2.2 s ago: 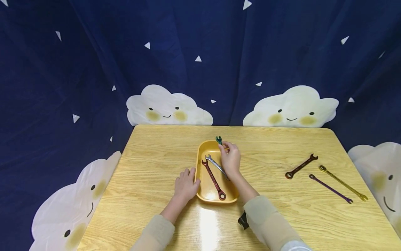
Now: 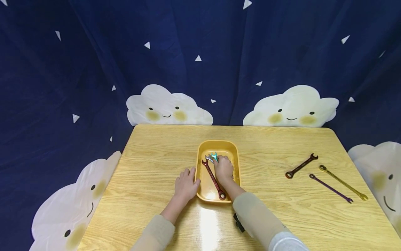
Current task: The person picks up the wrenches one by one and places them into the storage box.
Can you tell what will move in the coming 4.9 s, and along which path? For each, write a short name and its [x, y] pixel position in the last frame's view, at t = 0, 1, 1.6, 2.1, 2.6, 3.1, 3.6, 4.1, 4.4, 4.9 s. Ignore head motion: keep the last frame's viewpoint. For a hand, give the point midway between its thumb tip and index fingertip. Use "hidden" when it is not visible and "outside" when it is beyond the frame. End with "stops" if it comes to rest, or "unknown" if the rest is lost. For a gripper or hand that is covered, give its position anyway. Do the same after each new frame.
right hand: [217, 159] [217, 161] [217, 159] [216, 154] [216, 154] [220, 156] [230, 157] [242, 157] [252, 158] [268, 160]

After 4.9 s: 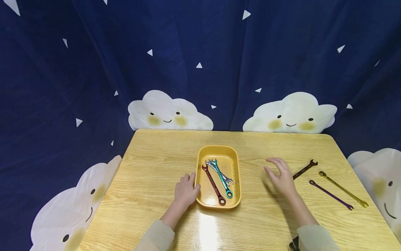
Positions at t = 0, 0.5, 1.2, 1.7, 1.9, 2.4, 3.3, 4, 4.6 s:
right hand: [267, 164] [278, 167] [294, 173] [306, 177] [309, 178] [317, 181] [319, 185] stops

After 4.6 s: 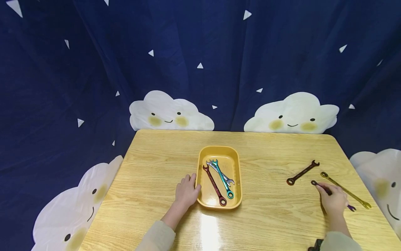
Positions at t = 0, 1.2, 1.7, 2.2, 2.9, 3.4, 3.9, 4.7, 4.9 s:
purple combination wrench: [333, 195] [332, 195] [332, 196] [330, 198] [324, 192] [314, 185] [304, 182] [288, 178] [284, 176]
right hand: [321, 185] [321, 184] [322, 184] [321, 184] [316, 177] [306, 171] [297, 167] [281, 164] [277, 163]

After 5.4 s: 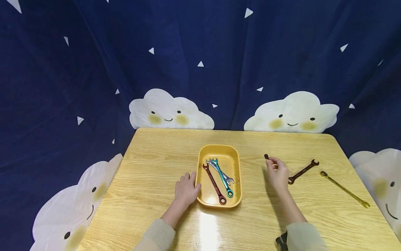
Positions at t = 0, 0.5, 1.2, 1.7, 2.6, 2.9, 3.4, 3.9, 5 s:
purple combination wrench: [276, 174] [266, 171] [254, 168] [245, 166] [228, 170] [224, 172] [219, 175] [216, 178] [210, 182]
right hand: [269, 159] [259, 157] [248, 154] [239, 151] [222, 155] [218, 157] [214, 160] [212, 162] [209, 168]

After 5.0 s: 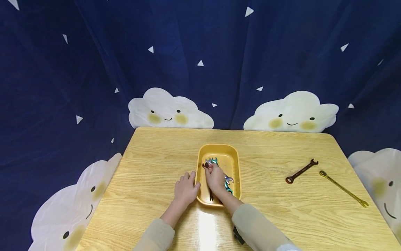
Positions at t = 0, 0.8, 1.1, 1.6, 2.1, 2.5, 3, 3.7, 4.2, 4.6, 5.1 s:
right hand: [209, 168] [207, 168] [207, 168] [207, 169] [207, 168] [208, 164] [210, 162] [220, 161] [230, 161] [239, 160] [252, 161]

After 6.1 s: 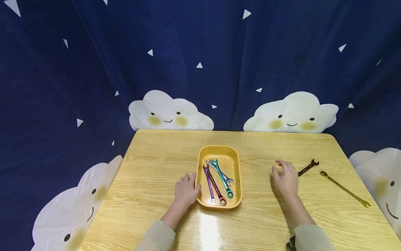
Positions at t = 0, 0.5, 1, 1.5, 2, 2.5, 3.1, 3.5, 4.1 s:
right hand: [275, 165] [289, 166] [302, 169] [312, 172] [321, 175] [328, 177] stops

